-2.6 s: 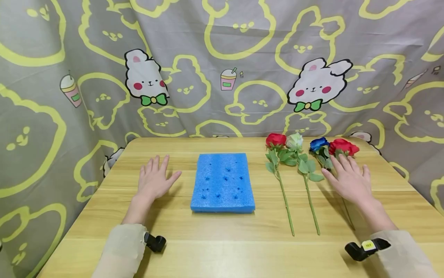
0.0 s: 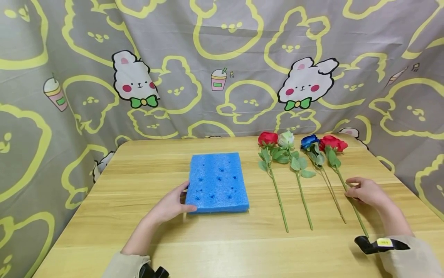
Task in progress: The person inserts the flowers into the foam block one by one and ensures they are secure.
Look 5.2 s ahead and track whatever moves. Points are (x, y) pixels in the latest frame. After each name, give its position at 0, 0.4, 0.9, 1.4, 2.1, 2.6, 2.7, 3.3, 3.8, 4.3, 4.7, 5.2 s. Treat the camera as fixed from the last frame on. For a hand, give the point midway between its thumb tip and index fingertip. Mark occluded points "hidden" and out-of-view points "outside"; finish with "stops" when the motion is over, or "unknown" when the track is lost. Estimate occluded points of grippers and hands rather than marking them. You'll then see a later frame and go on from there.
large red rose: (339, 172) (338, 171) (338, 170) (347, 158) (342, 133) (312, 119) (305, 117) (266, 108) (243, 100) (218, 101) (208, 96) (204, 103)
right hand: (349, 189) (351, 190) (348, 193) (351, 184) (338, 167) (312, 159) (305, 159) (266, 149) (242, 140) (220, 139) (208, 135) (204, 138)

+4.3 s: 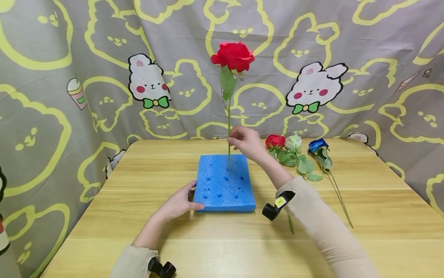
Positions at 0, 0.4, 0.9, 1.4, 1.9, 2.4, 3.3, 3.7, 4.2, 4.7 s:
large red rose: (229, 102) (219, 98) (214, 105) (212, 111) (211, 115) stops
right hand: (229, 139) (217, 135) (213, 138) (211, 143) (211, 148) (211, 147) (220, 147) (237, 148) (266, 156) (294, 165)

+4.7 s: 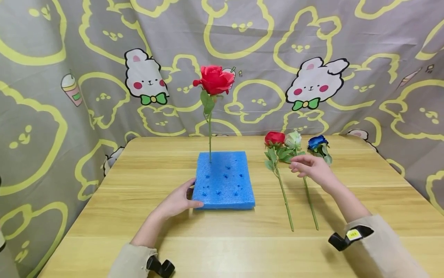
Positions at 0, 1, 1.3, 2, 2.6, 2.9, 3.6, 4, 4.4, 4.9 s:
pale green-white rose: (300, 158) (300, 158) (302, 167) (301, 164) (301, 163) (303, 162) (309, 145) (311, 133) (310, 123) (302, 111)
right hand: (293, 162) (310, 178) (307, 181) (308, 184) (306, 185) (308, 182) (313, 171) (313, 161) (308, 155) (295, 146)

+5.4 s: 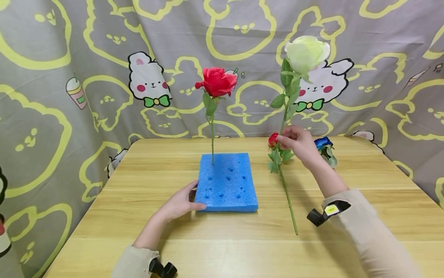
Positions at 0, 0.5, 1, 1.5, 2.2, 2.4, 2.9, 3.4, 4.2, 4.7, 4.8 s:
pale green-white rose: (288, 103) (271, 98) (262, 97) (254, 97) (251, 101) (248, 103) (246, 106) (244, 110) stops
right hand: (280, 136) (264, 132) (253, 130) (246, 130) (244, 134) (243, 135) (242, 140) (240, 142) (242, 144) (255, 152) (260, 153)

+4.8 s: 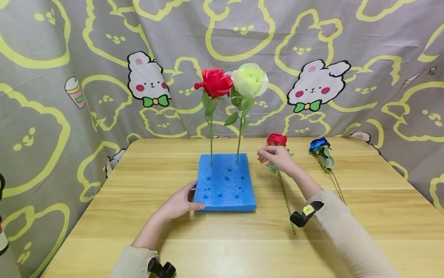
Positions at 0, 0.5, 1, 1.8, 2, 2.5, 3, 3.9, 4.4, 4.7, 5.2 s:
smaller red rose: (280, 175) (280, 175) (280, 175) (280, 174) (279, 174) (283, 174) (284, 174) (280, 174) (278, 170) (286, 158) (290, 144)
right hand: (258, 154) (278, 165) (287, 175) (282, 183) (281, 184) (288, 186) (290, 185) (287, 188) (288, 186) (291, 180) (294, 171)

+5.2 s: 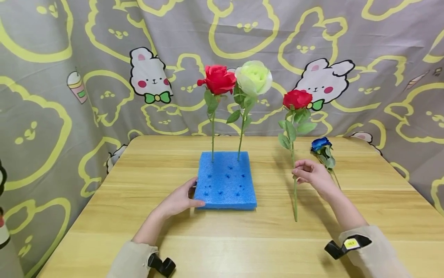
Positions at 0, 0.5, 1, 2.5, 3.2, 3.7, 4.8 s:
smaller red rose: (292, 143) (292, 135) (296, 124) (238, 110) (213, 119) (213, 116) (206, 126)
right hand: (295, 170) (295, 166) (295, 163) (228, 151) (211, 161) (210, 156) (208, 163)

